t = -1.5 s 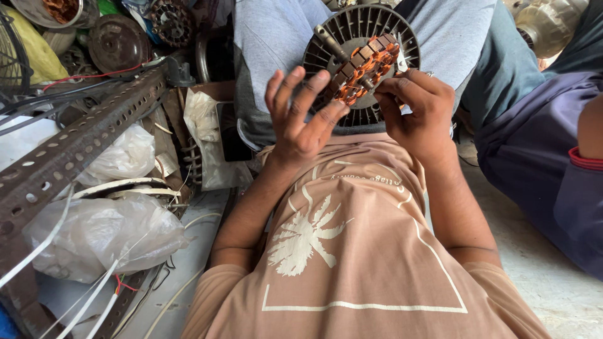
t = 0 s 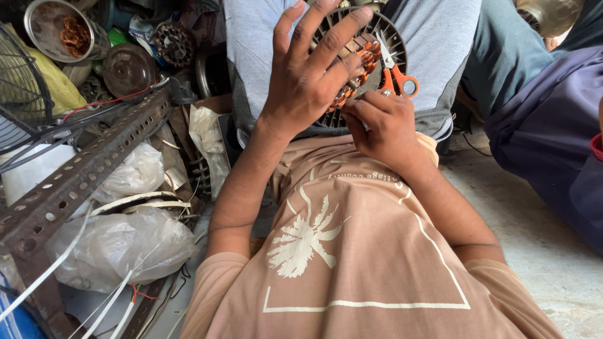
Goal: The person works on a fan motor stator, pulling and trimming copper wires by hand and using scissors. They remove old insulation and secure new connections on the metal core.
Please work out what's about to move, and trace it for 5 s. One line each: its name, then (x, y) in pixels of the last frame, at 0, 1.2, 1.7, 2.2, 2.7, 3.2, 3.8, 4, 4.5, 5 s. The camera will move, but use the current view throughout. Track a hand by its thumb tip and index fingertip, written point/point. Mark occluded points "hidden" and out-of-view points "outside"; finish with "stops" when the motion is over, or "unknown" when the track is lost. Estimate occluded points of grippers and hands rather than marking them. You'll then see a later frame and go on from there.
copper-wound motor stator with shaft: (356, 68) (346, 70) (351, 67) (355, 71) (345, 74) (340, 71) (335, 71) (335, 72) (338, 68) (340, 65)
left hand: (351, 64)/(350, 58) (328, 114)/(318, 105) (347, 87)/(335, 73) (350, 60)/(353, 48) (340, 112)/(347, 102) (330, 111)/(343, 101) (343, 115)/(328, 101) (341, 112)/(332, 102) (339, 102)/(344, 94) (340, 111)/(341, 106)
right hand: (346, 114)/(346, 109) (371, 78)/(370, 73) (365, 94)/(365, 91) (341, 119)/(341, 114) (362, 83)/(365, 60) (362, 81)/(346, 65) (337, 75)/(342, 65) (334, 75)/(339, 66) (332, 76)/(335, 69) (351, 75)/(354, 68)

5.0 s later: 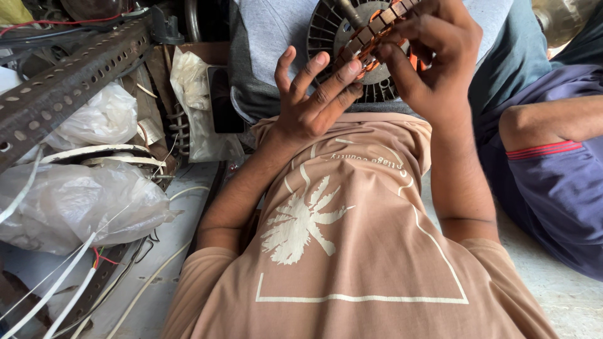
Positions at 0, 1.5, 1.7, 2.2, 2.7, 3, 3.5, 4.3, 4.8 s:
copper-wound motor stator with shaft: (376, 36) (386, 46) (386, 48) (399, 56) (398, 53) (398, 54) (402, 51) stops
left hand: (359, 90)/(361, 84) (369, 68)/(367, 12) (378, 75)/(368, 17) (392, 85)/(375, 22) (390, 80)/(377, 19) (390, 81)/(379, 15) (392, 77)/(378, 18) (394, 77)/(381, 14) (391, 77)/(381, 12)
right hand: (389, 52)/(395, 44) (385, 79)/(383, 86) (394, 96)/(393, 86) (402, 86)/(397, 97) (385, 95)/(424, 88) (388, 78)/(403, 80) (398, 86)/(405, 86) (390, 83)/(404, 75) (389, 81)/(401, 77)

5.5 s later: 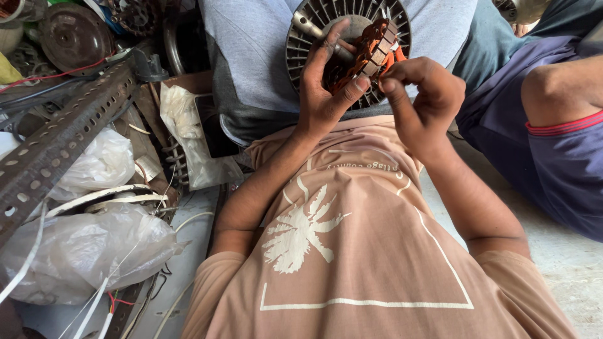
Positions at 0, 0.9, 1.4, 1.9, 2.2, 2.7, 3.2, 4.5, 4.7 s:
right hand: (384, 79)/(392, 79) (368, 83)/(380, 80) (381, 102)/(383, 91) (373, 87)/(384, 84) (376, 102)/(380, 89) (375, 92)/(386, 89) (372, 94)/(390, 79) (382, 93)/(381, 94) (385, 110)/(389, 85)

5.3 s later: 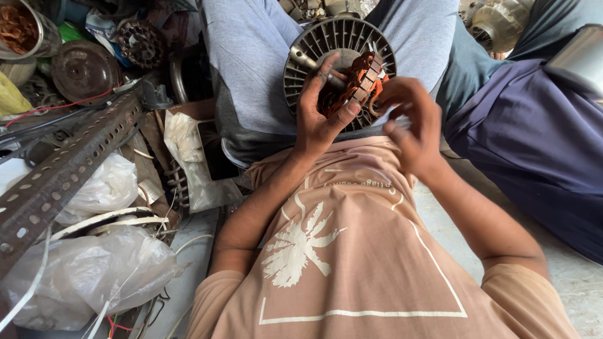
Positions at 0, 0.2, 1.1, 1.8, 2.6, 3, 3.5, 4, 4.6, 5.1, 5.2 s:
copper-wound motor stator with shaft: (361, 81) (363, 81) (359, 82) (360, 81) (361, 84) (360, 81) (360, 81) (360, 81) (360, 81) (340, 81) (340, 79)
left hand: (357, 108)/(338, 54) (356, 108)/(339, 55) (356, 108)/(337, 55) (355, 108)/(337, 53) (356, 109)/(339, 55) (355, 109)/(336, 56) (355, 109)/(337, 56) (355, 107)/(337, 55) (354, 108)/(337, 56) (320, 84)/(324, 48) (316, 81)/(323, 50)
right hand: (383, 122)/(385, 95) (367, 115)/(377, 101) (375, 110)/(369, 109) (362, 121)/(377, 103) (370, 120)/(374, 119) (368, 120)/(380, 106) (370, 120)/(380, 106) (374, 121)/(380, 110) (369, 119)/(380, 105) (390, 105)/(394, 101) (385, 108)/(394, 93)

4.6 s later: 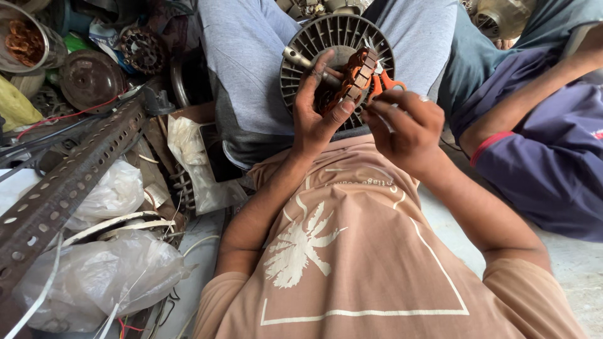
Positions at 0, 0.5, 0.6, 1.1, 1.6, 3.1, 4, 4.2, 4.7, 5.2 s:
copper-wound motor stator with shaft: (356, 79) (336, 79) (337, 77) (334, 67) (337, 69) (336, 71) (343, 70) (354, 66) (356, 66) (353, 71)
orange-handled scissors: (381, 75) (381, 75) (384, 79) (391, 108) (355, 132) (368, 89) stops
left hand: (350, 107)/(333, 54) (316, 84)/(319, 46) (312, 81)/(319, 48) (333, 98)/(324, 76) (336, 92)/(343, 84) (309, 95)/(279, 48) (315, 80)/(321, 26) (326, 75)/(338, 31) (348, 97)/(327, 51) (343, 95)/(347, 91)
right hand: (366, 117)/(377, 103) (389, 102)/(393, 97) (384, 104)/(392, 89) (388, 121)/(392, 95) (358, 155)/(358, 123) (387, 64)/(391, 54) (424, 38)/(427, 27) (394, 66)/(412, 47) (374, 78)/(385, 71) (372, 84)/(388, 79)

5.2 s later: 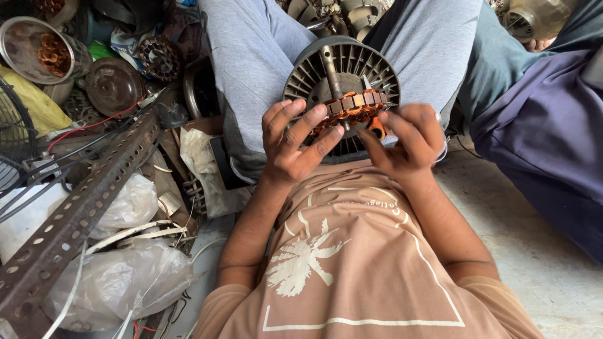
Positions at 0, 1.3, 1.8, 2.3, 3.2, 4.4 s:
copper-wound motor stator with shaft: (349, 109) (334, 113) (326, 109) (323, 90) (344, 86) (344, 81)
small white insulation piece: hidden hidden hidden hidden (353, 96) (348, 83)
left hand: (339, 130)/(342, 129) (305, 110)/(318, 66) (293, 112)/(307, 72) (285, 99)/(306, 61) (338, 110)/(343, 96) (335, 102)/(345, 93)
right hand: (367, 121)/(381, 121) (376, 98)/(369, 78) outside unknown

